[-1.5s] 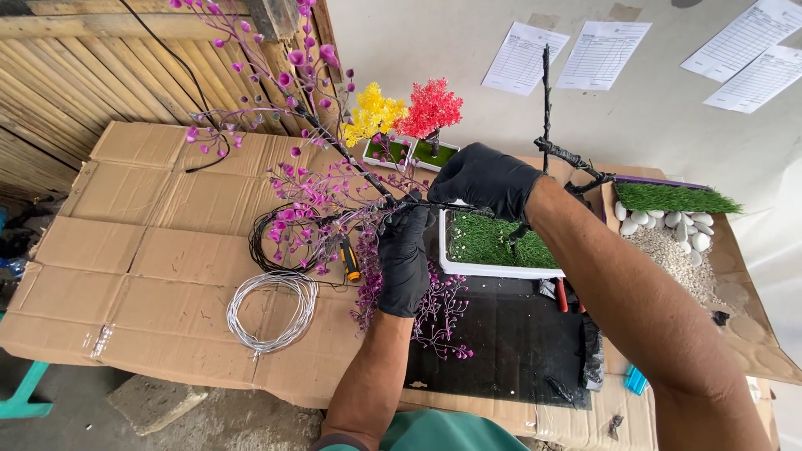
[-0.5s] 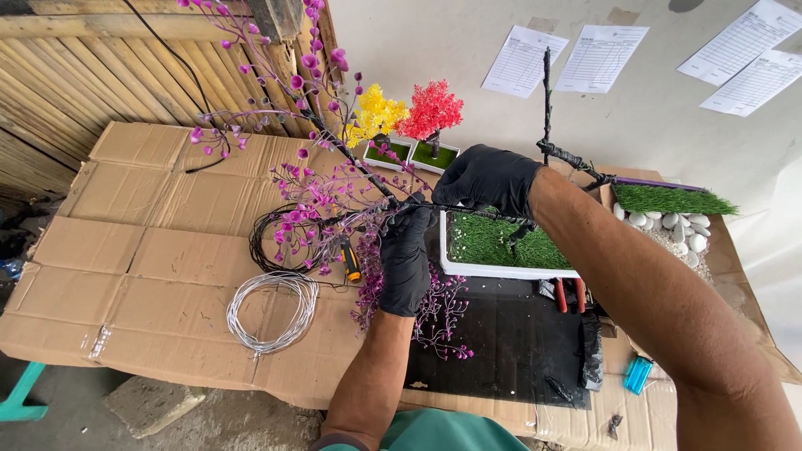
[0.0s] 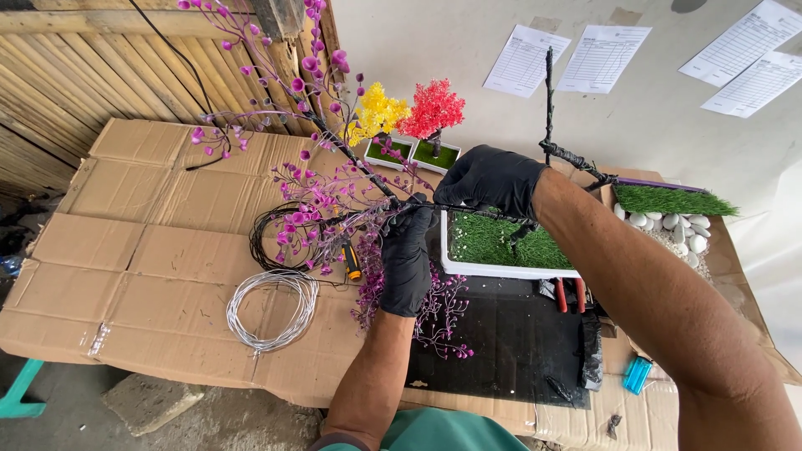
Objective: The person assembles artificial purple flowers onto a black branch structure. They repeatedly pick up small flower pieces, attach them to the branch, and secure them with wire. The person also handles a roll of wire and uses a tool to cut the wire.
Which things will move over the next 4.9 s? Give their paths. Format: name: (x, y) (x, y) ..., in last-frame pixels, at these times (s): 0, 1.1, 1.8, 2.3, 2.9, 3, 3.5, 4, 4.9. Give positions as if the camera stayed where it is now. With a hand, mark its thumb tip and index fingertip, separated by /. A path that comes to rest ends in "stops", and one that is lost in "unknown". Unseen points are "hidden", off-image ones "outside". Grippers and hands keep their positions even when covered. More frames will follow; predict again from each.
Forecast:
small purple flower sprig: (446, 341) (446, 341) (446, 341) (443, 341) (455, 345) (455, 345) (440, 324) (431, 313) (432, 288)
left hand: (425, 213)/(417, 206) (413, 276)/(420, 263) (443, 346)/(442, 325) (427, 317)/(428, 303) (451, 340)/(451, 316) (449, 338)/(452, 320) (430, 331)/(434, 321) (425, 317)/(428, 307) (439, 290)/(435, 285)
right hand: (438, 198)/(444, 193) (509, 373)/(495, 361) (468, 363)/(466, 348) (449, 361)/(449, 347) (461, 354)/(458, 348) (458, 351)/(456, 343) (470, 322)/(449, 310) (457, 332)/(458, 317) (460, 313)/(464, 309)

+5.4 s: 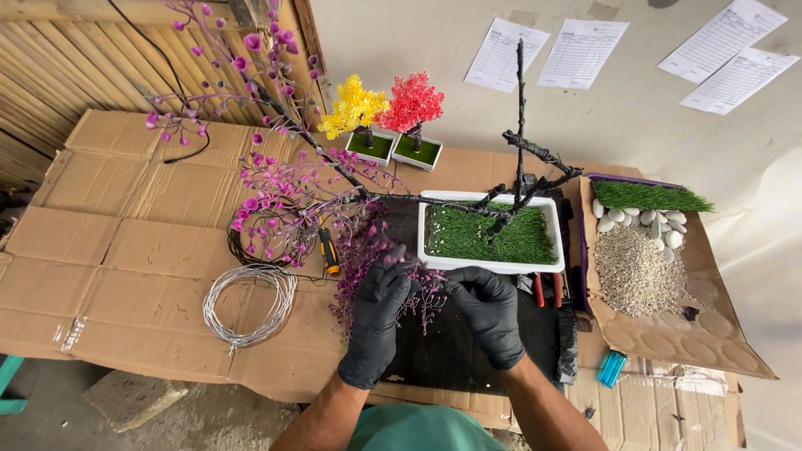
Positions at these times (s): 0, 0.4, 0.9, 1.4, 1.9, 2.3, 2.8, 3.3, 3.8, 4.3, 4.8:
small purple flower sprig: (399, 257) (401, 248) (394, 251) (386, 225) (389, 216) (391, 214) (392, 216) (399, 218) (413, 205) (418, 214) (415, 212)
left hand: (408, 273)/(400, 249) (435, 283)/(431, 262) (449, 262)/(442, 249) (436, 228)/(418, 214) (431, 217)/(418, 206) (436, 214)/(424, 205) (444, 211)/(433, 201) (441, 208)/(435, 200) (444, 207)/(438, 197) (448, 205)/(439, 200) (448, 208)/(440, 205)
right hand: (442, 281)/(450, 277) (460, 268)/(464, 262) (460, 255)/(461, 249) (464, 221)/(464, 213) (455, 210)/(452, 204) (456, 207)/(451, 204) (455, 206)/(451, 202) (458, 208)/(451, 204) (460, 209)/(451, 203) (463, 206)/(451, 202) (460, 207)/(456, 198)

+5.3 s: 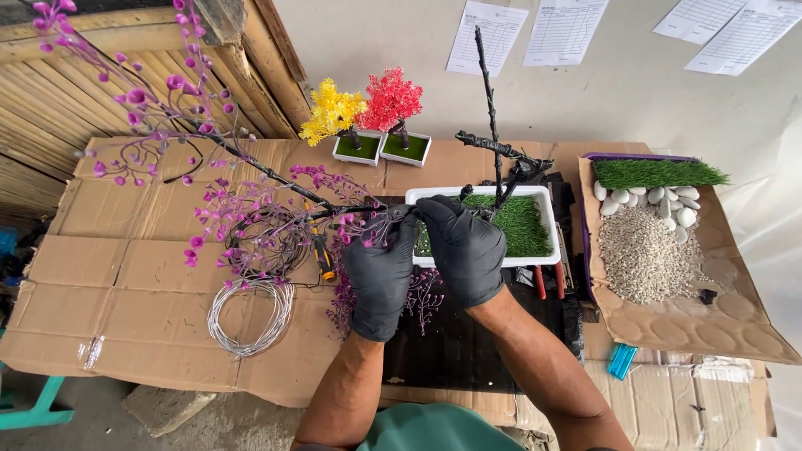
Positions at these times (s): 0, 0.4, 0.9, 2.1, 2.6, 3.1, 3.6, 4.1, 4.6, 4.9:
small purple flower sprig: (373, 227) (373, 223) (377, 225) (378, 235) (368, 231) (362, 233) (354, 234) (364, 236) (354, 231) (354, 231)
left hand: (413, 214)/(406, 206) (413, 210)/(403, 207) (411, 219)/(403, 222) (422, 207)/(396, 200) (420, 242)/(390, 218) (388, 255)/(358, 232) (373, 269)/(351, 239) (378, 281)/(371, 244) (347, 263)/(341, 238) (354, 236)/(348, 208)
right hand: (430, 210)/(422, 205) (427, 207)/(417, 205) (430, 207)/(420, 206) (430, 209)/(420, 205) (420, 216)/(416, 204) (403, 224)/(395, 217) (411, 244)/(414, 229) (440, 333)/(446, 311) (453, 339)/(459, 321) (460, 337)/(467, 320)

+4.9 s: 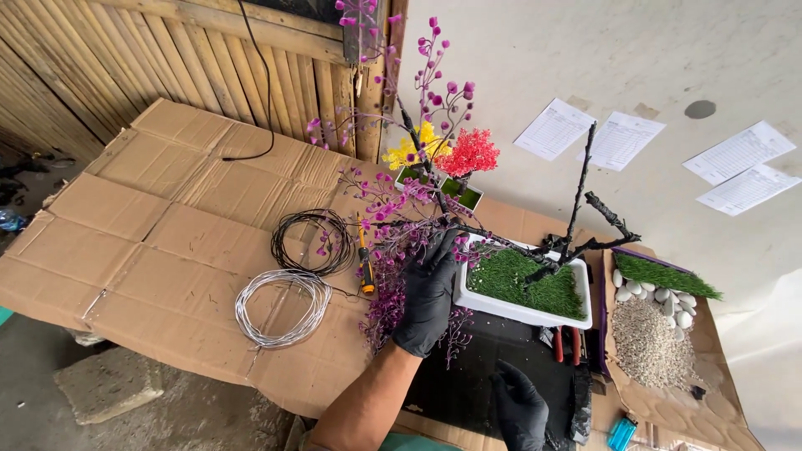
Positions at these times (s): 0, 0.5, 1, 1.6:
left hand: (455, 256)/(451, 231) (451, 255)/(453, 231) (464, 262)/(452, 266) (459, 267)/(455, 268)
right hand: (492, 378)/(500, 364) (493, 375)/(499, 363) (607, 306)/(612, 307) (578, 262)/(575, 269)

